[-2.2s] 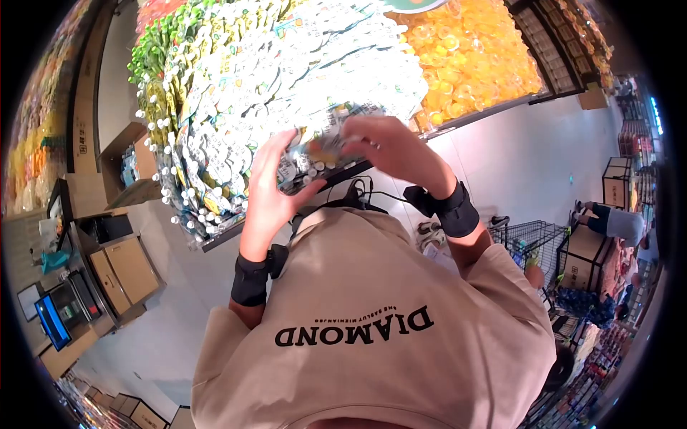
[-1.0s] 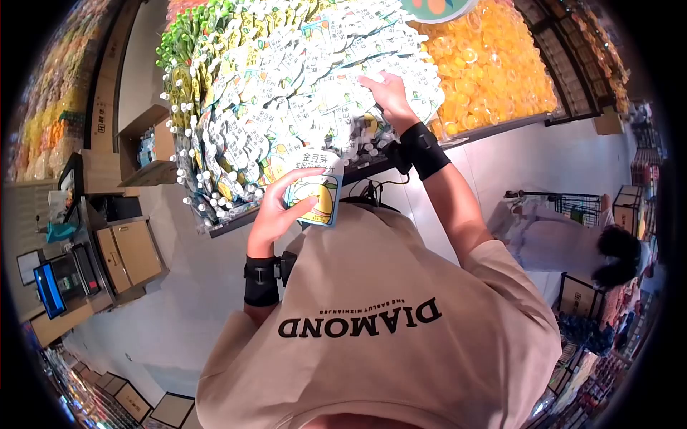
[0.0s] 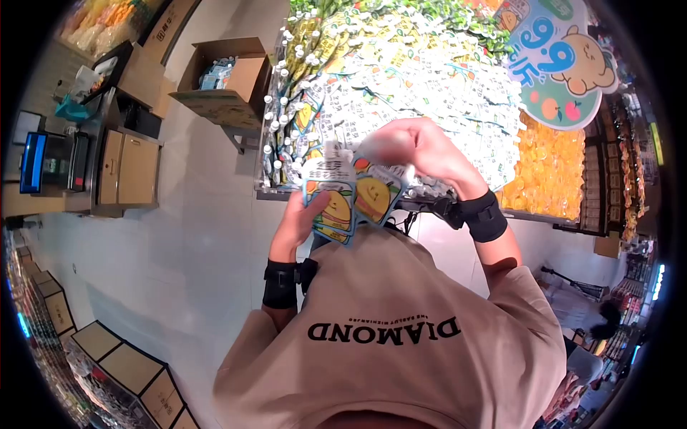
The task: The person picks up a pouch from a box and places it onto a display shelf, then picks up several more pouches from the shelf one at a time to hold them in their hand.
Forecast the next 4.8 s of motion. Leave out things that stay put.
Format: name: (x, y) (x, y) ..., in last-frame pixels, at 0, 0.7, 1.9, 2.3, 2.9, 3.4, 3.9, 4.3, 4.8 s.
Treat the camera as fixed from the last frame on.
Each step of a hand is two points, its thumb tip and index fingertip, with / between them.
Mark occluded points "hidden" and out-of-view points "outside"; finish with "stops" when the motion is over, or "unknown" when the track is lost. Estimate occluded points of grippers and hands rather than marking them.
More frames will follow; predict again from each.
white and blue juice pouch with yellow cartoon fruit: (332, 217) (271, 211) (297, 203) (295, 193) (298, 197) (305, 197) (343, 207) (380, 155) (388, 145)
white and blue juice pouch with yellow cartoon fruit: (379, 188) (373, 64) hidden hidden hidden hidden hidden hidden hidden
white and blue juice pouch with yellow cartoon fruit: (330, 196) (268, 195) (300, 187) (374, 111) (388, 108) (354, 124) hidden hidden hidden
left hand: (329, 195)/(336, 188) (262, 195)/(272, 191) (302, 187)/(311, 184) (292, 184)/(303, 187) (292, 184)/(305, 186) (299, 187)/(311, 185) (339, 201)/(344, 194) (344, 167)/(355, 140) (344, 170)/(346, 152)
right hand: (379, 149)/(377, 141) (384, 50)/(389, 48) (302, 166)/(321, 157) (394, 92)/(399, 90) (404, 93)/(412, 90) (348, 113)/(359, 107) (346, 182)/(352, 172) (396, 144)/(405, 142) (404, 136)/(412, 134)

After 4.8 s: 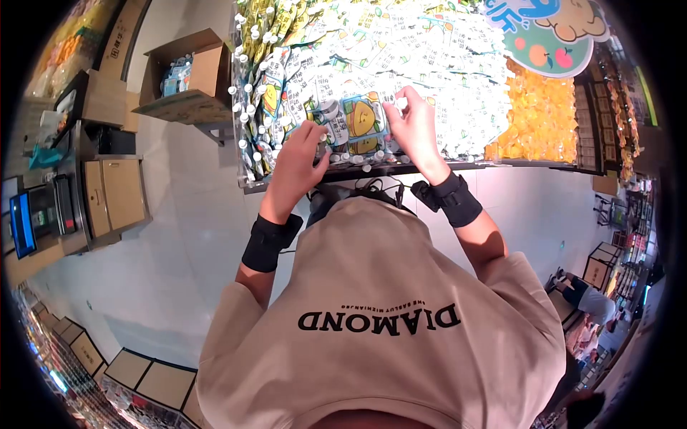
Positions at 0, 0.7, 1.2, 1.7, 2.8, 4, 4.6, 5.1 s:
white and blue juice pouch with yellow cartoon fruit: (370, 115) (337, 122) (319, 133) hidden hidden hidden hidden hidden
white and blue juice pouch with yellow cartoon fruit: hidden hidden hidden hidden hidden (482, 107) (508, 118) (525, 168)
white and blue juice pouch with yellow cartoon fruit: hidden hidden hidden hidden hidden hidden (504, 117) (513, 162)
left hand: (327, 151)/(326, 132) (325, 150)/(323, 127) (313, 153)/(311, 137) (319, 151)/(326, 132) (424, 156)/(434, 142) (445, 161)/(453, 154) (449, 157)/(457, 154) (483, 154)/(480, 146)
right hand: (386, 102)/(394, 99) (339, 114)/(351, 100) (316, 134)/(330, 116) (321, 127)/(328, 126) (496, 111)/(518, 105) (493, 100)/(490, 98) (522, 115)/(517, 115) (540, 150)/(535, 150)

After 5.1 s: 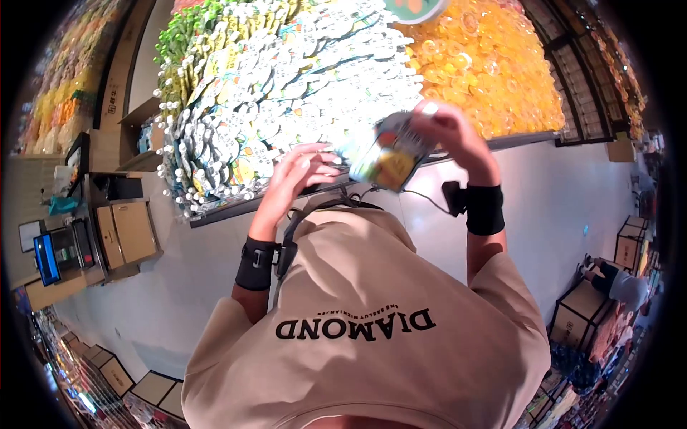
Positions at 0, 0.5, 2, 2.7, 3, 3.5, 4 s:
white and blue juice pouch with yellow cartoon fruit: (398, 151) (274, 173) hidden hidden hidden hidden hidden
white and blue juice pouch with yellow cartoon fruit: (371, 149) (266, 214) (198, 211) (225, 126) (223, 133) (217, 136) hidden
left hand: (310, 156)/(326, 144) (269, 212)/(288, 191) (194, 188)/(206, 186) (185, 182)/(190, 178) (183, 175)/(183, 165) (201, 132)/(202, 119) (196, 139)/(199, 121)
right hand: (415, 118)/(412, 121) (282, 139)/(288, 140) (189, 187)/(194, 182) (230, 104)/(234, 98) (227, 115)/(234, 109) (219, 129)/(218, 118) (215, 149)/(214, 146)

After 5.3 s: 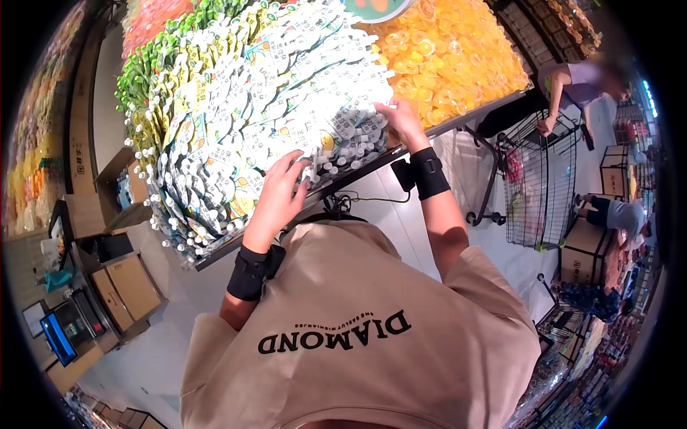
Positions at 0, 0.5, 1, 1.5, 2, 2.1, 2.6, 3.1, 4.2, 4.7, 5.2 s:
white and blue juice pouch with yellow cartoon fruit: hidden hidden (405, 113) (365, 162) (295, 218) (285, 207) (271, 140) (246, 172) hidden hidden hidden
white and blue juice pouch with yellow cartoon fruit: hidden hidden (403, 110) (342, 182) (277, 241) (265, 252) (221, 279) (216, 275) (229, 258) (277, 165) (247, 182)
white and blue juice pouch with yellow cartoon fruit: hidden hidden (406, 106) (351, 151) (271, 225) (261, 233) (218, 258) (215, 255) (212, 241) (198, 256) (196, 256)
left hand: (303, 180)/(309, 162) (330, 167)/(335, 151) (341, 166)/(338, 143) (303, 176)/(326, 139) (274, 250)/(275, 212) (261, 259)/(256, 218) (220, 281)/(207, 246) (216, 280)/(204, 243) (226, 250)/(207, 221) (182, 257)/(185, 243) (180, 257)/(184, 243)
right hand: (377, 100)/(382, 103) (368, 103)/(369, 103) (421, 107)/(421, 101) (368, 158)/(360, 147) (291, 201)/(297, 193) (285, 183)/(291, 177) (277, 120)/(279, 114) (247, 146)/(251, 140) (233, 242)/(237, 225) (285, 155)/(290, 141) (252, 169)/(256, 154)

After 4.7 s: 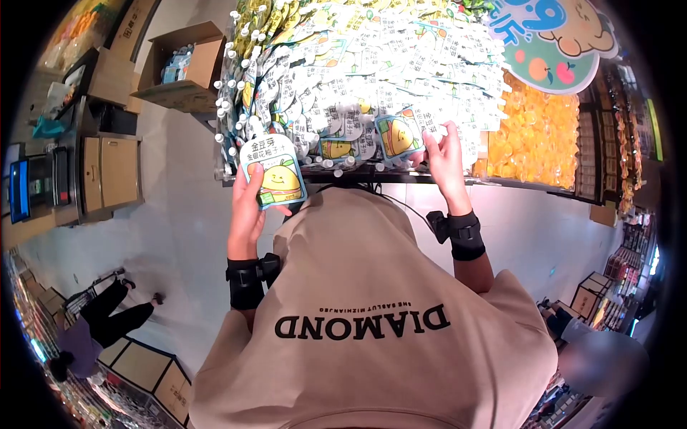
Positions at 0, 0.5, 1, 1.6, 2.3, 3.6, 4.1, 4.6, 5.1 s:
white and blue juice pouch with yellow cartoon fruit: (407, 134) (364, 130) (337, 131) (333, 139) hidden hidden hidden hidden hidden
white and blue juice pouch with yellow cartoon fruit: (274, 171) (273, 169) (273, 171) (278, 169) (388, 154) (374, 181) (380, 180) (385, 179) (386, 185)
left hand: (256, 162)/(263, 148) (256, 160)/(263, 147) (257, 165)/(261, 149) (262, 168)/(264, 145) (350, 174)/(349, 159) (354, 189)/(354, 177) (354, 181)/(362, 168) (358, 185)/(367, 169) (354, 182)/(362, 173)
right hand: (422, 131)/(431, 122) (380, 121)/(389, 111) (349, 132)/(347, 119) (348, 132)/(345, 120) (398, 152)/(400, 141) (393, 183)/(385, 171) (404, 187)/(394, 171) (402, 184)/(389, 169) (394, 182)/(389, 169)

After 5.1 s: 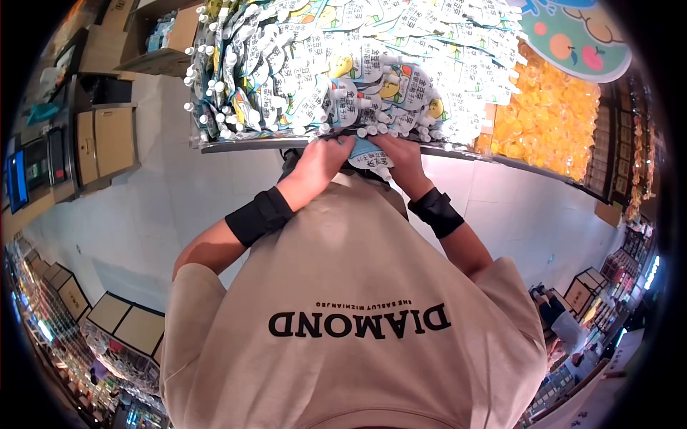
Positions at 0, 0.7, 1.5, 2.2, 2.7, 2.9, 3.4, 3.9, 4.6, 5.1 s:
white and blue juice pouch with yellow cartoon fruit: (369, 154) (372, 132) (382, 162) (402, 172) (369, 157) (367, 162) (368, 145) (368, 140) hidden hidden
left hand: (334, 150)/(344, 140) (357, 158)/(360, 158) (316, 147)/(320, 142) (350, 163)/(353, 130) (336, 174)/(335, 134) (332, 158)/(348, 131) (335, 155)/(347, 136) (343, 144)/(345, 140) (332, 137)/(337, 135) (353, 148)/(357, 139)
right hand: (378, 152)/(373, 137) (366, 153)/(361, 147) (382, 161)/(387, 145) (406, 170)/(400, 159) (376, 157)/(379, 138) (374, 154)/(375, 136) (389, 153)/(383, 134) (384, 150)/(377, 135) (380, 146)/(374, 139) (496, 103)/(502, 108)

